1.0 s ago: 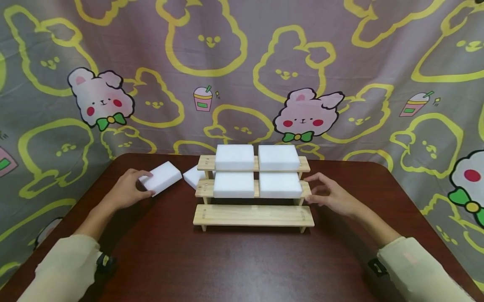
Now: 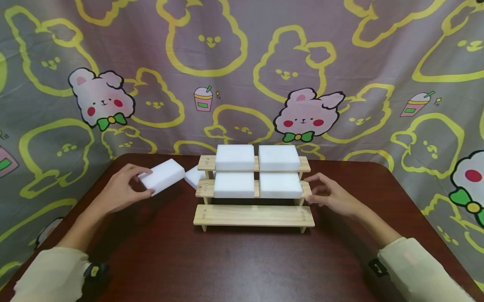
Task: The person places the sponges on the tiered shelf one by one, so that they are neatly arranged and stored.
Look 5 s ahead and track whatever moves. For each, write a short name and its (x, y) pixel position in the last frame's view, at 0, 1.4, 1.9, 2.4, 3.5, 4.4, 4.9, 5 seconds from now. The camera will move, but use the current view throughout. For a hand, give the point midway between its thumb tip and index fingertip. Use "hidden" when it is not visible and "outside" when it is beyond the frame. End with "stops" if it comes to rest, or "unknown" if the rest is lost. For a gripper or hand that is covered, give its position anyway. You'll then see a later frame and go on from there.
white rectangular sponge: (162, 176) (174, 186) (179, 188) (188, 193) (214, 197) (238, 202) (248, 207) (251, 208)
left hand: (151, 183) (161, 193) (164, 194) (173, 197) (200, 202) (223, 207) (233, 211) (236, 212)

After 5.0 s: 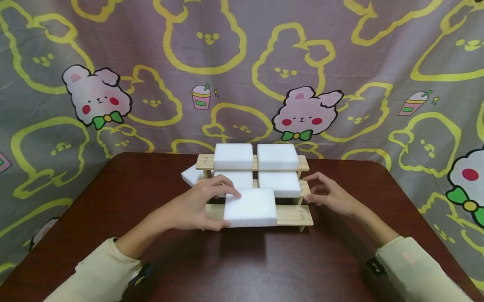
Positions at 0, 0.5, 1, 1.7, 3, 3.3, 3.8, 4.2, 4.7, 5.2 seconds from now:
white rectangular sponge: (250, 208) (261, 214) (269, 219) (274, 219) (275, 218) (277, 216) (279, 213) stops
left hand: (235, 212) (246, 218) (254, 223) (260, 224) (260, 224) (262, 222) (264, 218) stops

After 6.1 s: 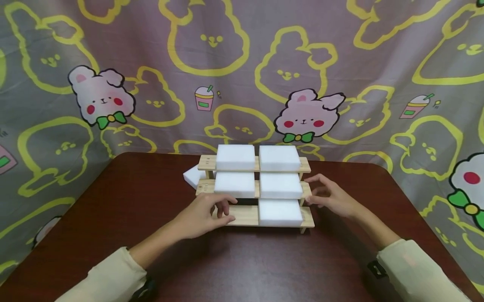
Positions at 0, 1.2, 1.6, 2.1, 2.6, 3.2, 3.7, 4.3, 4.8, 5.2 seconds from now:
white rectangular sponge: (195, 176) (195, 176) (195, 176) (195, 176) (196, 176) (195, 176) (188, 179) (185, 179) (179, 177) (177, 178)
left hand: (235, 212) (199, 186) (194, 181) (193, 178) (192, 174) (192, 177) (182, 180) (175, 183) (167, 184) (164, 184)

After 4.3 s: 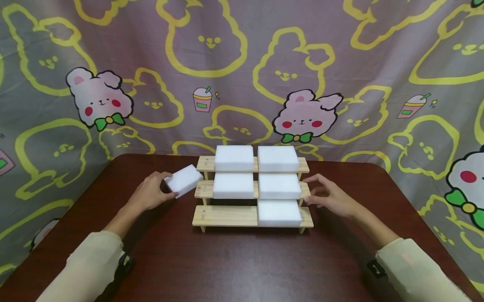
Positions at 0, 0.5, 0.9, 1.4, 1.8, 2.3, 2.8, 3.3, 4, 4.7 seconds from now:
white rectangular sponge: (184, 180) (177, 178) (175, 179) (173, 178) (171, 179) (170, 181) (172, 184) (180, 191) (200, 205) (220, 217)
left hand: (173, 184) (166, 185) (163, 185) (159, 184) (156, 185) (154, 187) (155, 190) (164, 196) (184, 209) (205, 220)

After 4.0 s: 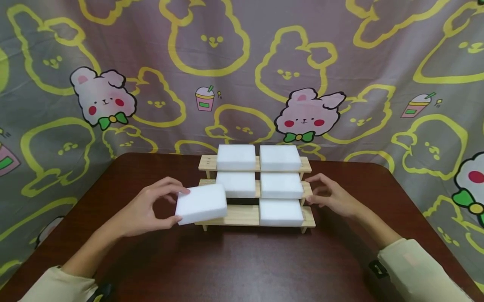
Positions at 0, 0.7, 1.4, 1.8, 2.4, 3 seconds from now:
white rectangular sponge: (201, 204) (222, 215) (233, 218) (234, 218) (235, 214) (235, 211)
left hand: (186, 207) (206, 219) (217, 222) (217, 222) (220, 219) (220, 214)

